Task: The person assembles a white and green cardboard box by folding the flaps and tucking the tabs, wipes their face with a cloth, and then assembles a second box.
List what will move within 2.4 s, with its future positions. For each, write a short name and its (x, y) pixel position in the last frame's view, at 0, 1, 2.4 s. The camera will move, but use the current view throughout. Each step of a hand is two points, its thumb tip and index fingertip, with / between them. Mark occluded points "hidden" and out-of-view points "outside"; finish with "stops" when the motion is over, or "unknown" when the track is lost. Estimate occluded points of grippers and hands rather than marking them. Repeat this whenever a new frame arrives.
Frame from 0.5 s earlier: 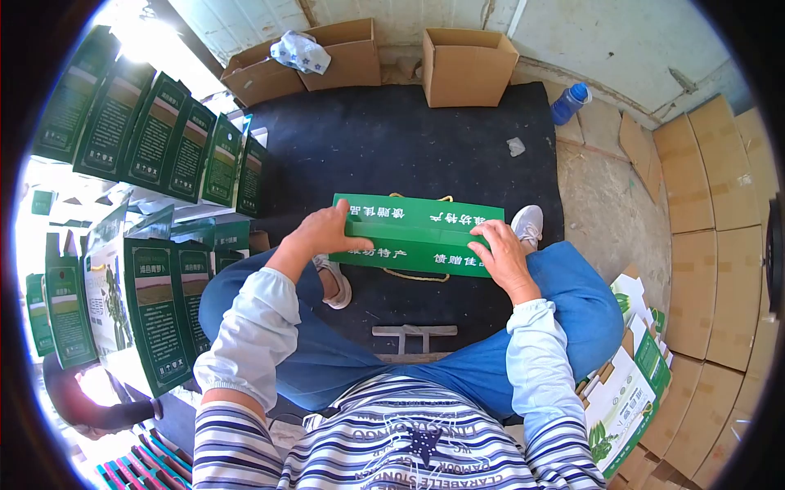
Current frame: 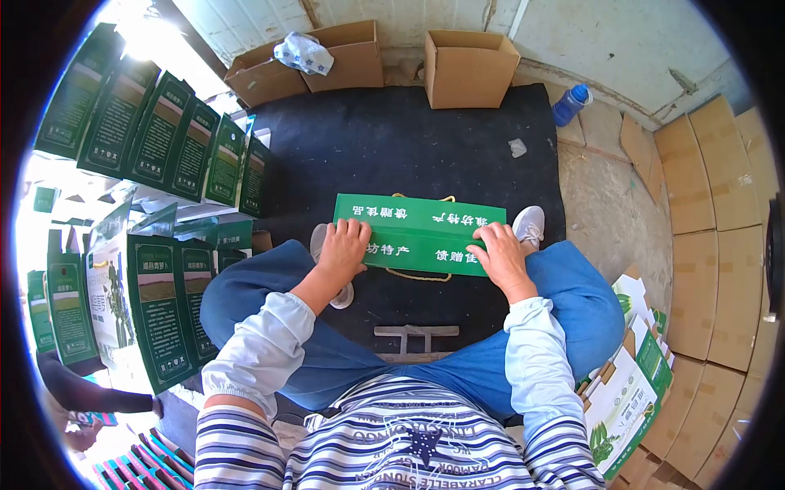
green and white cardboard box: (420, 234) (421, 235) (420, 209)
left hand: (360, 269)/(362, 225) (358, 268)/(359, 228) (346, 219)/(338, 200)
right hand: (470, 248)/(477, 238) (467, 247)/(487, 239) (494, 259)/(494, 245)

